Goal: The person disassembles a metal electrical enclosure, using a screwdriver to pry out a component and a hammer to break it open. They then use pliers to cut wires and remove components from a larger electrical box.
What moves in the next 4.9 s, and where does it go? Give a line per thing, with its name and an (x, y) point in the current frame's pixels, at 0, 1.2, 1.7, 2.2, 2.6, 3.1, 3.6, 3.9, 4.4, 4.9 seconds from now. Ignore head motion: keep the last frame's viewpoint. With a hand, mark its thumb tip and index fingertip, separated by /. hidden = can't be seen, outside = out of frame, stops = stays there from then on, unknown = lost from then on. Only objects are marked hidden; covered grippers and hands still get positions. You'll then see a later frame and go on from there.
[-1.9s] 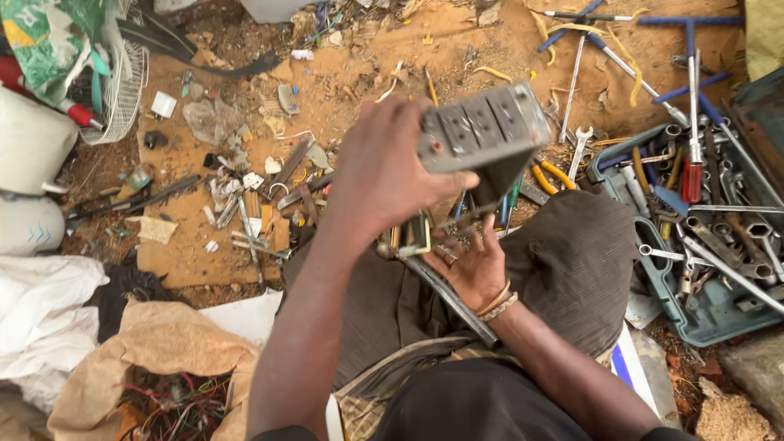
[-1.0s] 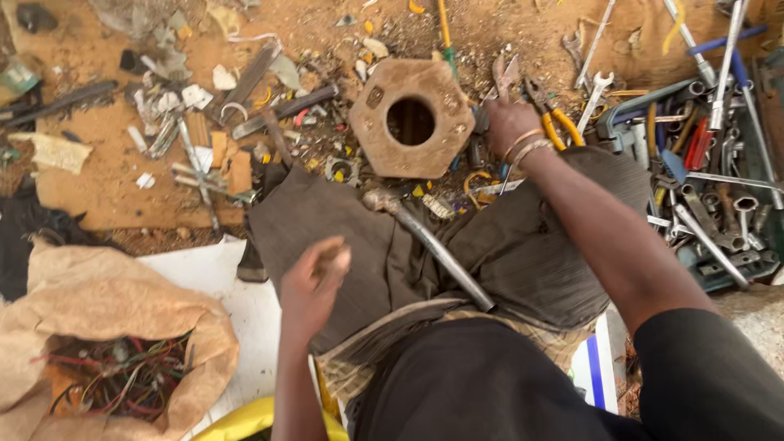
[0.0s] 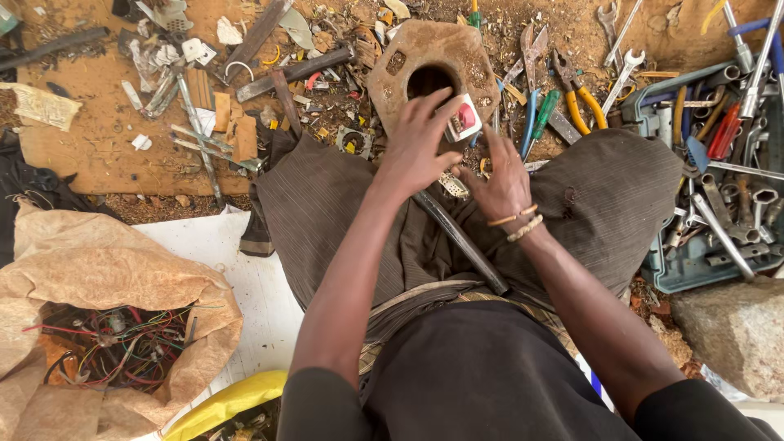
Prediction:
small white transformer with copper coil: (462, 119) (459, 119) (436, 114) (405, 122) (402, 129) (447, 134) (448, 140) (445, 138) (447, 148) (449, 147)
metal-handled hammer: (456, 235) (503, 221) (529, 113) (519, 96) (519, 73) stops
left hand: (455, 161)/(456, 101) (431, 161)/(418, 142) (464, 127)/(441, 102) (421, 144)/(391, 104) (414, 152)/(389, 105) (447, 153)/(436, 133) (427, 137)/(416, 148) (422, 133)/(415, 144) (400, 136)/(397, 131) (436, 145)/(433, 139)
right hand: (455, 175)/(490, 125) (496, 227)/(488, 209) (513, 120)/(512, 111) (510, 114)/(525, 74) (462, 127)/(473, 84) (445, 159)/(461, 113) (440, 167)/(456, 118) (440, 164)/(458, 116) (441, 171)/(455, 126) (441, 172)/(454, 126)

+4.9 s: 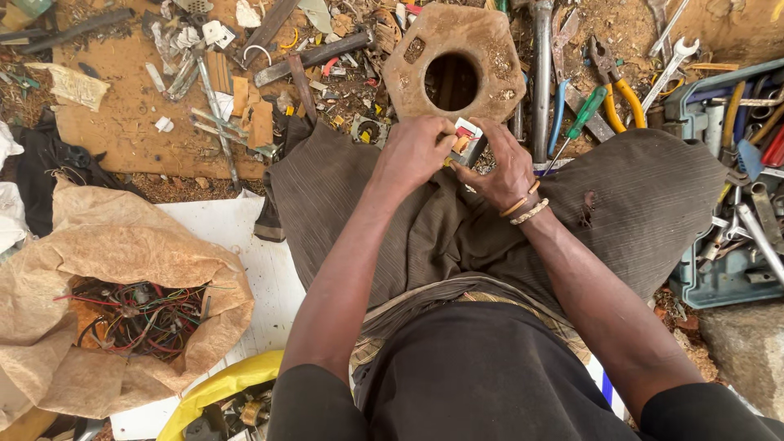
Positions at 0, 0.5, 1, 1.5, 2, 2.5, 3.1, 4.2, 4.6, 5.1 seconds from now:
small white transformer with copper coil: (467, 141) (465, 140) (461, 142) (448, 131) (448, 129) (441, 134) (446, 138) (445, 125) stops
green screwdriver with bare steel shaft: (581, 123) (581, 123) (581, 123) (580, 129) (643, 100) (646, 4) (633, 54) stops
green screwdriver with yellow-sleeved shaft: (501, 6) (501, 6) (501, 6) (501, 6) (501, 6) (501, 6) outside (492, 191) (488, 187) (515, 145)
left hand: (453, 138)/(451, 131) (458, 142)/(456, 129) (468, 162)/(452, 115) (448, 151)/(444, 107) (448, 145)/(443, 102) (444, 149)/(435, 108) (450, 160)/(442, 119) (457, 138)/(431, 106) stops
right hand: (458, 166)/(473, 119) (453, 164)/(471, 122) (461, 178)/(471, 115) (600, 119)/(588, 106) (662, 114)/(677, 100) (607, 55)/(640, 45) outside (519, 206)/(523, 180) (510, 199)/(513, 174) (522, 157)/(523, 144)

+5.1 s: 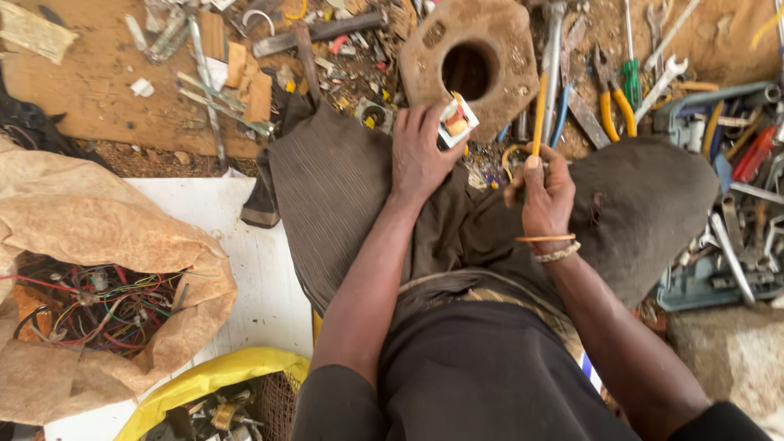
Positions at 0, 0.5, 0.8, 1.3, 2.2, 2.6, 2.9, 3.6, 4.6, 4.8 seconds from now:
green screwdriver with yellow-sleeved shaft: (537, 137) (479, 68) (488, 66) (493, 67) (502, 151) (540, 177) (547, 175) (563, 172) (569, 176) (578, 172)
left hand: (464, 137)/(446, 101) (457, 143)/(452, 101) (458, 142)/(458, 122) (447, 131)/(436, 127) (468, 138)/(452, 98) (469, 139)/(449, 131) (469, 138)/(448, 133) (466, 137)/(445, 134) (463, 139)/(446, 123) (461, 136)/(444, 122)
right hand: (529, 154)/(528, 142) (468, 102)/(476, 101) (466, 104)/(472, 109) (467, 105)/(473, 110) (509, 152)/(510, 134) (505, 143)/(498, 121) (502, 145)/(490, 118) (513, 158)/(487, 119) (514, 168)/(486, 131) (523, 169)/(490, 132)

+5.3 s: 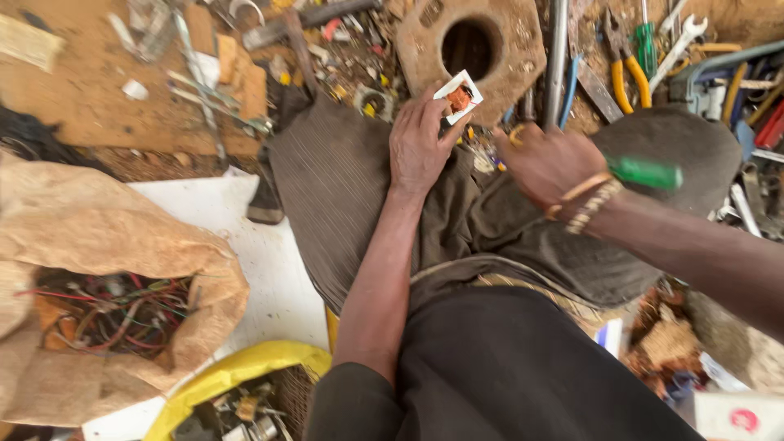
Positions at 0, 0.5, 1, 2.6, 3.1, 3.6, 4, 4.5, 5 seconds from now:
small white transformer with copper coil: (458, 98) (457, 99) (461, 97) hidden outside outside outside outside hidden
green screwdriver with yellow-sleeved shaft: (588, 162) (568, 138) (630, 124) hidden hidden hidden hidden (609, 75) (629, 79)
left hand: (465, 117)/(443, 105) (463, 121)/(444, 111) (465, 115)/(445, 107) outside (278, 346)/(284, 342) (413, 346)/(406, 326) (409, 357)/(395, 350) (342, 248)/(328, 233) outside
right hand: (520, 151)/(498, 127) (504, 131)/(475, 90) (583, 99)/(543, 74) unknown

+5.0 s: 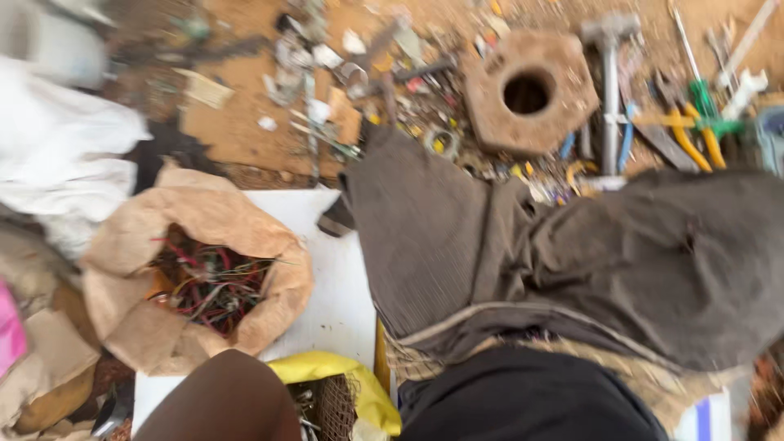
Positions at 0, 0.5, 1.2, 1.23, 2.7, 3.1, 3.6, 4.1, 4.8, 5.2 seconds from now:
left hand: outside outside/(254, 421) (492, 114)/(477, 39) (480, 107)/(466, 41) (454, 35)/(462, 44) (468, 32)/(473, 39) (461, 32)/(464, 37) (443, 24)/(449, 27) (385, 22)/(376, 27) (446, 7)/outside
right hand: (659, 157)/(683, 130) (622, 130)/(636, 102) (657, 129)/(675, 98) (671, 142)/(691, 112) outside outside outside outside (549, 120)/(556, 111) (584, 133)/(590, 127)

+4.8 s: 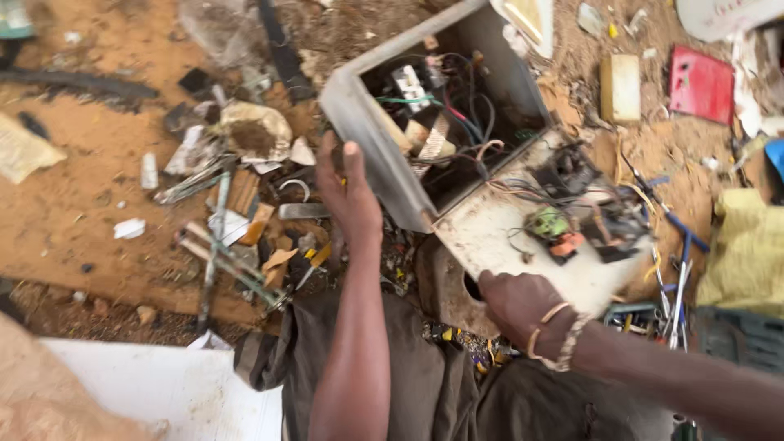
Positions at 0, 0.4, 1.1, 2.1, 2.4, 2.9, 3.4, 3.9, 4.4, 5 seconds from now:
green screwdriver with yellow-sleeved shaft: (571, 306) (571, 306) (553, 304) (641, 299) stops
grey electrical box with hinged door: (484, 153) (464, 161) stops
blue-handled cutting pliers: (537, 298) (537, 298) (537, 298) (537, 298) (555, 316) (744, 277) (600, 331) (532, 306) (532, 296) (573, 286)
left hand: (352, 149)/(329, 134) (438, 180)/(426, 159) (479, 239)/(489, 210) (472, 238)/(486, 209) (474, 235)/(486, 203) (506, 239)/(520, 204) (509, 219)/(497, 211) (511, 220)/(494, 225) (509, 224)/(495, 231) (508, 201)/(527, 174)
right hand: (493, 303)/(497, 293) (523, 328)/(525, 321) (551, 298)/(555, 288) (507, 289)/(521, 271) (524, 283)/(535, 269) (671, 285)/(691, 279) (544, 345)/(529, 295) (485, 312)/(476, 287) (487, 300)/(479, 299) (528, 306)/(561, 283)

